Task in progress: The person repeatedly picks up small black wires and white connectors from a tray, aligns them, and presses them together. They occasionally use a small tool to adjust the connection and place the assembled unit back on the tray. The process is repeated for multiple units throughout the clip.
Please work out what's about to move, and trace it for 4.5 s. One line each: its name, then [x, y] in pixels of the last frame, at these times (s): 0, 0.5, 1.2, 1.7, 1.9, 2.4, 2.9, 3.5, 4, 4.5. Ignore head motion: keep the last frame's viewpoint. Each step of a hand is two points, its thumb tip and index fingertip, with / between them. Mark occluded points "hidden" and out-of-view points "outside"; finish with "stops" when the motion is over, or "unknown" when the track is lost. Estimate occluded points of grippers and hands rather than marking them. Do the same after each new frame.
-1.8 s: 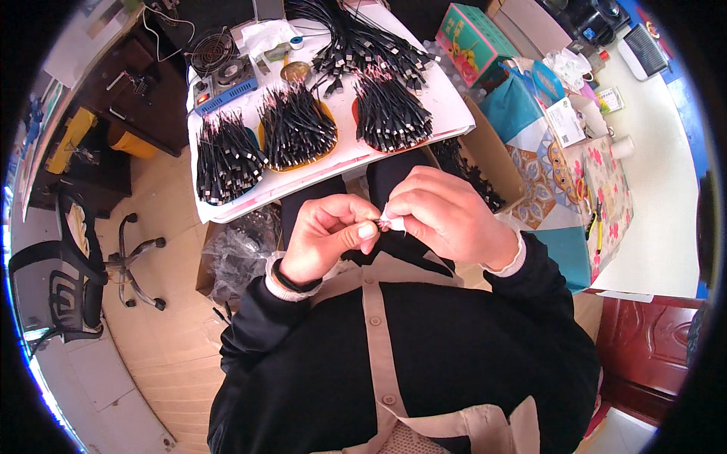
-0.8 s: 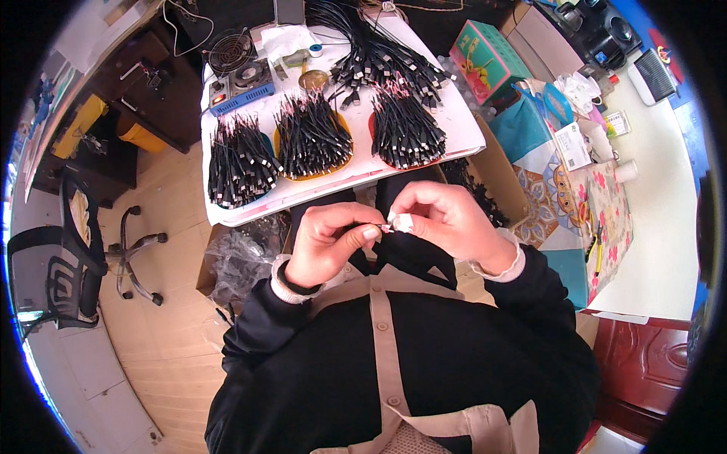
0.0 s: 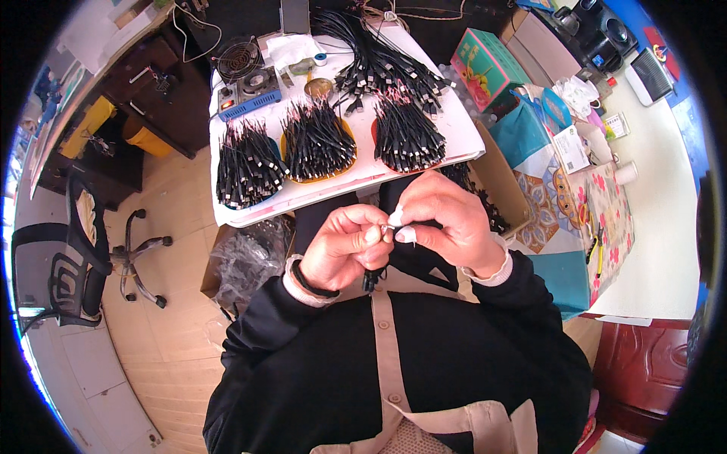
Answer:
black multi-head USB cable bundle: [375, 270] [391, 246] [364, 187] [312, 81] [315, 91] [316, 92] [304, 79] [244, 89] [321, 213] [327, 173]
left hand: [371, 231]/[384, 231] [382, 252]/[395, 242] [357, 194]/[367, 183] [316, 83]/[314, 81] [312, 89]/[311, 88] [314, 91]/[312, 91] [304, 80]/[302, 78] [244, 91]/[238, 91] [244, 91]/[240, 90] [258, 73]/[258, 68]
right hand: [403, 235]/[402, 218] [401, 245]/[406, 234] [407, 198]/[403, 184] [371, 239]/[366, 238] [372, 238]/[367, 238] [370, 238]/[366, 239] [368, 243]/[367, 242] [364, 247]/[366, 246] [364, 247]/[365, 246] [372, 246]/[374, 244]

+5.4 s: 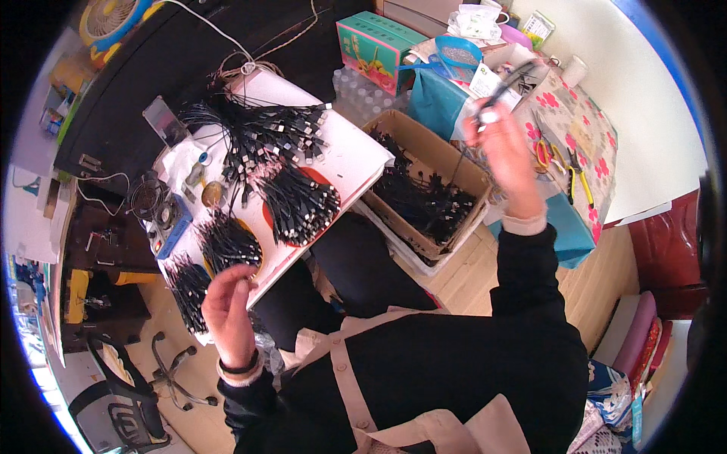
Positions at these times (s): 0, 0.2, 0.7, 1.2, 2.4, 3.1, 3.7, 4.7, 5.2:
black multi-head USB cable bundle: [503, 89] [417, 130] hidden hidden hidden hidden hidden hidden hidden
short black connector cable: hidden hidden hidden hidden [192, 290] [198, 292] [218, 306] [230, 299] [237, 303]
short black connector cable: hidden hidden hidden hidden hidden hidden [246, 280] [243, 299] hidden
left hand: [242, 283]/[244, 269] [243, 294]/[247, 285] [179, 302]/[178, 301] [186, 280]/[185, 292] [192, 295]/[198, 292] [197, 292]/[203, 291] [195, 287]/[199, 281] [230, 305]/[230, 297] [240, 306]/[241, 299]
right hand: [486, 117]/[471, 114] [412, 139]/[410, 149] [416, 138]/[414, 138] [398, 180]/[393, 180] [218, 236]/[231, 226] [222, 235]/[232, 224] [214, 260]/[221, 258] [236, 281]/[235, 274] [240, 303]/[237, 294]

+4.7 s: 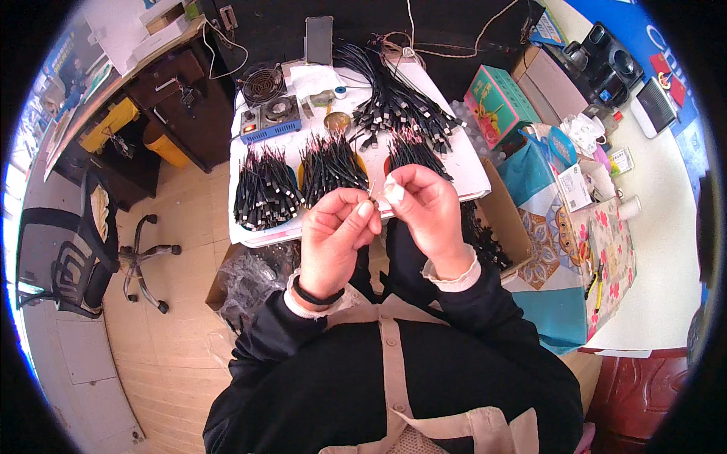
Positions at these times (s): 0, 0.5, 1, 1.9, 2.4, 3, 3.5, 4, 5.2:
short black connector cable: [370, 201] [374, 208] [376, 212] [379, 216] [378, 219] [381, 222] [385, 224] [386, 222] [370, 198]
left hand: [365, 206]/[371, 200] [371, 213]/[374, 208] [366, 215]/[373, 213] [372, 220]/[379, 218] [369, 221]/[377, 218] [371, 223]/[380, 219] [374, 227]/[386, 223] [377, 227]/[389, 218] [366, 202]/[376, 201]
right hand: [389, 190]/[386, 184] [385, 208]/[385, 200] [389, 206]/[383, 197] [389, 217]/[389, 208] [390, 216]/[387, 206] [389, 213]/[388, 207] [392, 220]/[389, 212] [395, 218]/[391, 212] [415, 149]/[422, 148]

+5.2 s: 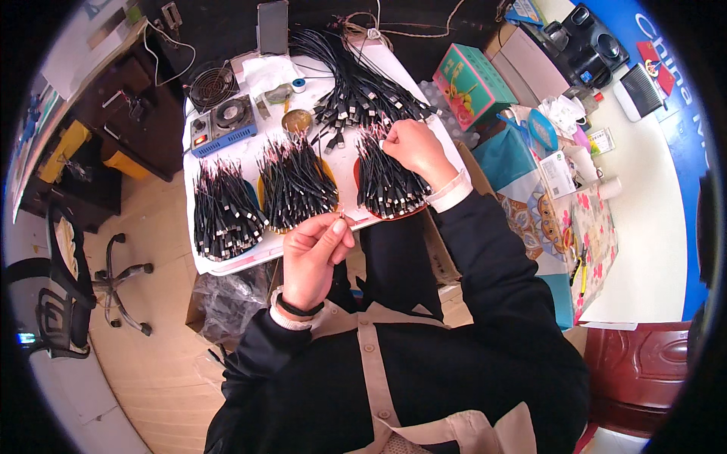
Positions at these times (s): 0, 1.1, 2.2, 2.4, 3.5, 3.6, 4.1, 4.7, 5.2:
short black connector cable: [342, 218] [351, 222] [349, 222] [345, 215] [374, 236] [373, 241] [359, 252] [348, 212] [297, 231]
short black connector cable: hidden hidden [413, 168] [418, 167] [380, 264] [378, 274] hidden hidden hidden
long black USB cable: hidden hidden hidden hidden hidden hidden hidden [335, 88] [330, 73]
left hand: [338, 223]/[349, 221] [346, 227]/[356, 225] [344, 228]/[355, 226] [341, 221]/[353, 217] [368, 243]/[380, 235] [368, 245]/[380, 239] [353, 257]/[364, 265] [343, 214]/[355, 218] [292, 201]/[307, 205]
right hand: [387, 145]/[394, 143] [423, 150]/[428, 152] [409, 154]/[414, 160] [412, 150]/[416, 152] [386, 234]/[387, 228] [382, 243]/[386, 236] [371, 251]/[362, 246] [346, 84]/[353, 84] [342, 71]/[343, 83]

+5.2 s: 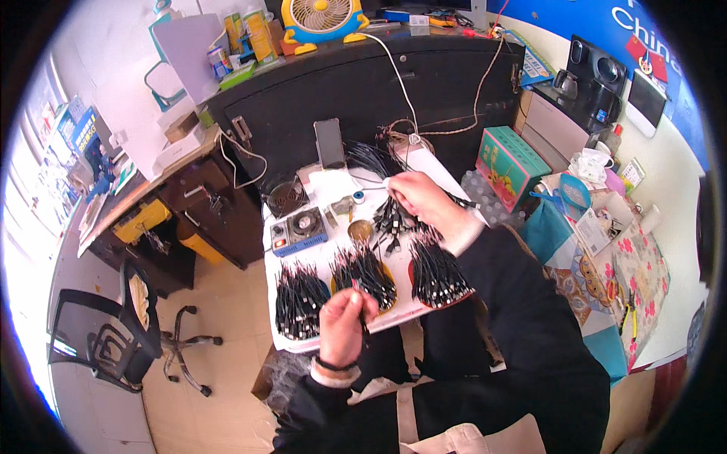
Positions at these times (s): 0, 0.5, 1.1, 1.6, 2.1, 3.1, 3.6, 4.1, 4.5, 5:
short black connector cable: [361, 318] [385, 295] [406, 318] [429, 313] [433, 320] [438, 335] [441, 336] [433, 334] [432, 336] [440, 353]
long black USB cable: [381, 190] [394, 323] [425, 305] [436, 324] hidden hidden hidden hidden hidden hidden
left hand: [357, 295]/[369, 298] [372, 261]/[385, 265] [404, 321]/[414, 325] [424, 317]/[435, 316] [430, 327]/[442, 324] [435, 339]/[445, 341] [438, 341]/[448, 342] [429, 339]/[438, 340] [429, 341]/[435, 345] [435, 356]/[442, 360]
right hand: [389, 187]/[392, 197] [404, 361]/[408, 354] [445, 280]/[440, 279] [448, 312]/[447, 303] [448, 319]/[445, 313] [451, 325]/[445, 322] [446, 324]/[439, 318] [435, 327]/[443, 330] [460, 298]/[462, 308] [454, 351]/[453, 342]

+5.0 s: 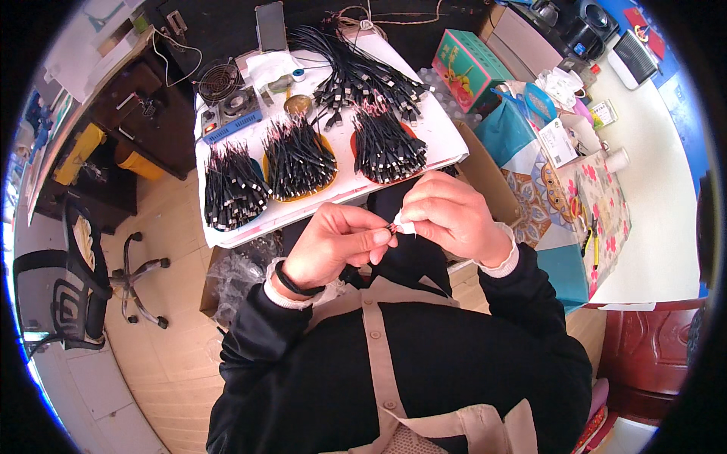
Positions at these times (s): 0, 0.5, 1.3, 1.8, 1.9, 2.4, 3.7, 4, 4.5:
short black connector cable: [391, 229] [387, 218] [389, 225] [383, 243] [382, 237] [363, 245] [362, 293] [376, 262] [361, 249]
left hand: [385, 233]/[394, 240] [379, 229]/[385, 214] [384, 234]/[388, 229] [378, 244]/[386, 244] [376, 243]/[382, 237] [355, 249]/[366, 239] [354, 247]/[371, 245] [365, 264]/[381, 255] [353, 255]/[365, 247]
right hand: [408, 228]/[407, 213] [408, 216]/[410, 207] [406, 228]/[404, 215] [397, 240]/[392, 228] [400, 236]/[397, 228] [390, 249]/[378, 233] [388, 244]/[384, 232] [383, 264]/[388, 253] [370, 248]/[373, 239]

